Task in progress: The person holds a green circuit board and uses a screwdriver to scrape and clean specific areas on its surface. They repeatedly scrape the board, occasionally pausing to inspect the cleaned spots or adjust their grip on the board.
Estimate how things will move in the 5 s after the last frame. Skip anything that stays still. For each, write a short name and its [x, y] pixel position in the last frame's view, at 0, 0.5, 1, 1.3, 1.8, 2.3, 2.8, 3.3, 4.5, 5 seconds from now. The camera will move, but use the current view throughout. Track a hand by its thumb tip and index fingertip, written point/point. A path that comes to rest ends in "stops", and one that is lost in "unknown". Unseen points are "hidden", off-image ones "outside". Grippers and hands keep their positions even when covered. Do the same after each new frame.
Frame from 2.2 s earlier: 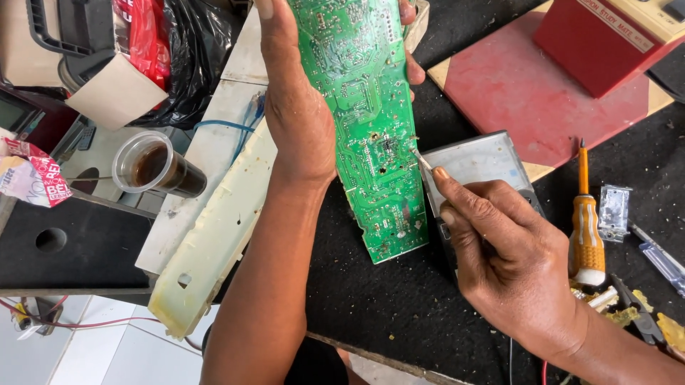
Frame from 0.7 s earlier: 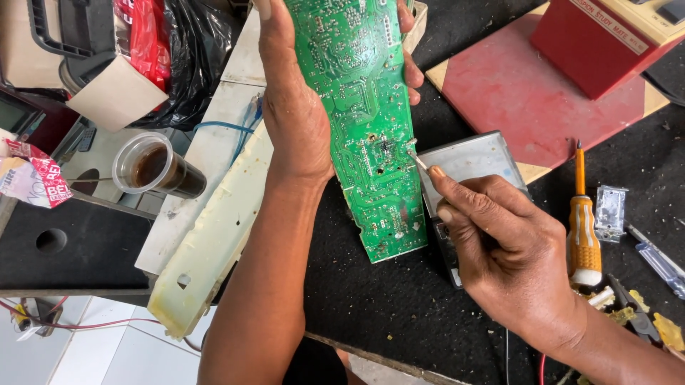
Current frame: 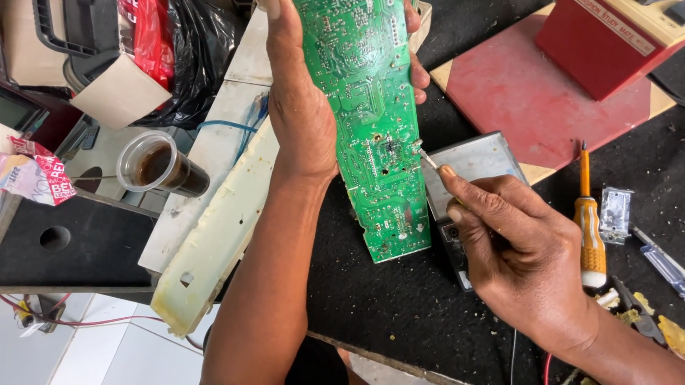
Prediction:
small yellow-handled flat screwdriver: [454, 189] [452, 187] [453, 189] [452, 189] [452, 188] [454, 189] [451, 189] [450, 189] [521, 147] [621, 108]
right hand: [458, 206]/[445, 174] [453, 203]/[441, 172] [459, 204]/[444, 174] [453, 205]/[441, 174] [453, 204]/[440, 171] [456, 204]/[448, 172] [452, 205]/[442, 172] [449, 203]/[441, 169] [518, 168]/[520, 130] [629, 120]/[592, 55]

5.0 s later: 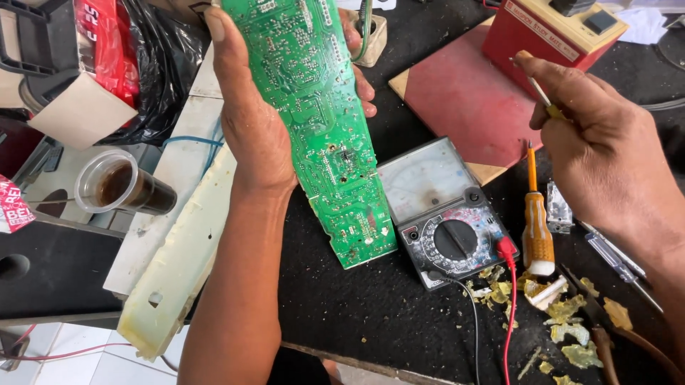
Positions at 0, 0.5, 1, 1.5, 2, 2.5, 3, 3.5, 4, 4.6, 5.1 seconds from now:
small yellow-handled flat screwdriver: [552, 109] [539, 127] [532, 132] [548, 97] [421, 206] [418, 207] [421, 205] [415, 203] [411, 204] [403, 199] [405, 202]
left hand: [214, 19]/[346, 35] [217, 24]/[343, 40] [216, 22]/[344, 36] [208, 24]/[339, 34] [203, 15]/[331, 23] [214, 18]/[328, 17] [215, 25]/[341, 19] [230, 28]/[345, 27] [239, 29]/[306, 16] [229, 33]/[325, 21] [234, 33]/[342, 22]
right hand: [560, 119]/[524, 63] [542, 130]/[504, 95] [536, 135]/[506, 108] [541, 100]/[536, 74] [418, 225]/[420, 166] [418, 219]/[408, 188] [433, 210]/[412, 188] [425, 212]/[406, 188] [421, 212]/[403, 190] [408, 204]/[394, 182] [412, 210]/[400, 187]

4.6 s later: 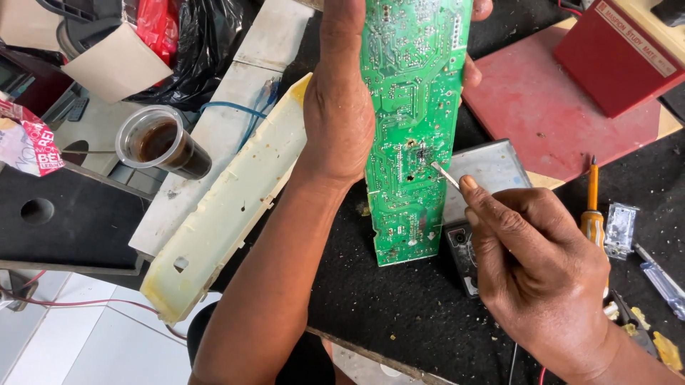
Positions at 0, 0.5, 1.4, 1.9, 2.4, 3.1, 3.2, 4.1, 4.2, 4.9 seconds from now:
green circuit board: [414, 111] [414, 114] [421, 121] stops
small yellow-handled flat screwdriver: [473, 201] [475, 206] [477, 207] [475, 206] [477, 204] [485, 206] [486, 206] [488, 204] stops
left hand: outside outside outside/[483, 3] outside/[479, 2] outside/[489, 13] outside/[494, 14] outside/[499, 14] [377, 4]/outside [369, 4]/[490, 8] [370, 1]/[475, 2]
right hand: [477, 208]/[467, 182] [480, 214]/[474, 189] [480, 216]/[476, 193] [478, 212]/[472, 189] [481, 212]/[475, 187] [485, 214]/[484, 186] [489, 214]/[487, 186] [490, 208]/[488, 186] stops

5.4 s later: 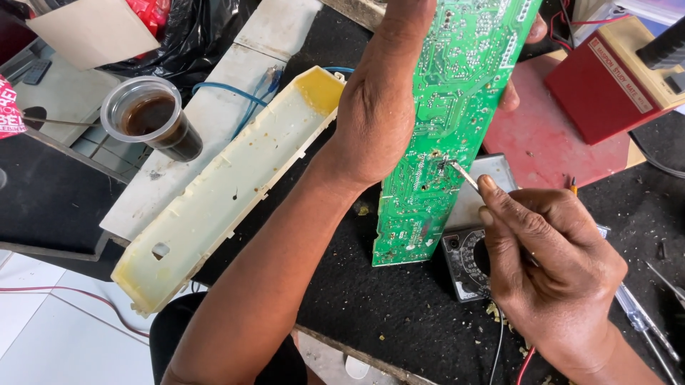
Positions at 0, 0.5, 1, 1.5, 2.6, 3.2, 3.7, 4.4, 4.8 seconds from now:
green circuit board: [447, 120] [449, 121] [451, 122] [451, 113] [446, 113] [444, 110] [426, 113] [430, 118] [434, 120]
small yellow-handled flat screwdriver: [488, 200] [489, 201] [498, 202] [516, 198] [574, 200] [487, 219] [459, 217] [457, 209] [458, 208]
left hand: outside/[524, 11] outside/[521, 7] outside/[529, 7] outside outside outside outside [395, 12]/outside outside
right hand: [490, 206]/[488, 184] [490, 208]/[489, 188] [494, 212]/[502, 182] [516, 214]/[522, 164] [565, 196]/[533, 193] [474, 244]/[483, 174] [451, 238]/[457, 184] [457, 232]/[454, 185] [455, 233]/[455, 185]

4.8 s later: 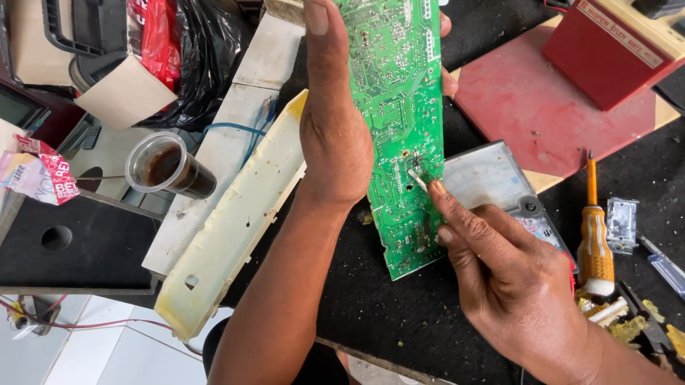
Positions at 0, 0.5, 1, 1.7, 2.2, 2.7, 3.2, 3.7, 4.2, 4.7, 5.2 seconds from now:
green circuit board: [401, 127] [402, 126] [404, 128] [404, 127] [403, 129] [394, 112] [399, 119] [400, 120] [405, 120] [402, 118] [403, 124]
small yellow-handled flat screwdriver: [443, 209] [441, 213] [443, 208] [443, 210] [443, 215] [470, 209] [552, 150] [553, 130] [547, 133] [544, 136] [553, 132]
left hand: [330, 20]/outside [319, 14]/[432, 14] [316, 8]/[430, 21] [314, 8]/[430, 20] [314, 10]/[432, 22] [298, 11]/outside [300, 10]/outside [311, 14]/outside [323, 36]/outside [308, 18]/outside [319, 8]/[426, 7]
right hand: [446, 233]/[435, 186] [449, 237]/[437, 194] [446, 232]/[436, 185] [447, 234]/[439, 186] [444, 241]/[436, 187] [462, 232]/[467, 183] [547, 168]/[546, 137] [548, 141]/[545, 122] [540, 146]/[539, 123] [540, 150]/[539, 127] [550, 144]/[544, 121]

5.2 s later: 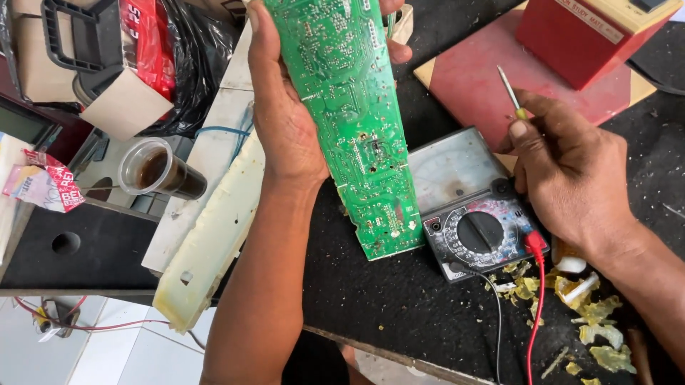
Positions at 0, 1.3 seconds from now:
small yellow-handled flat screwdriver: [520, 112] [503, 133]
left hand: [257, 9]/outside [282, 16]/[356, 41]
right hand: [518, 124]/[512, 102] [502, 139]/[502, 122]

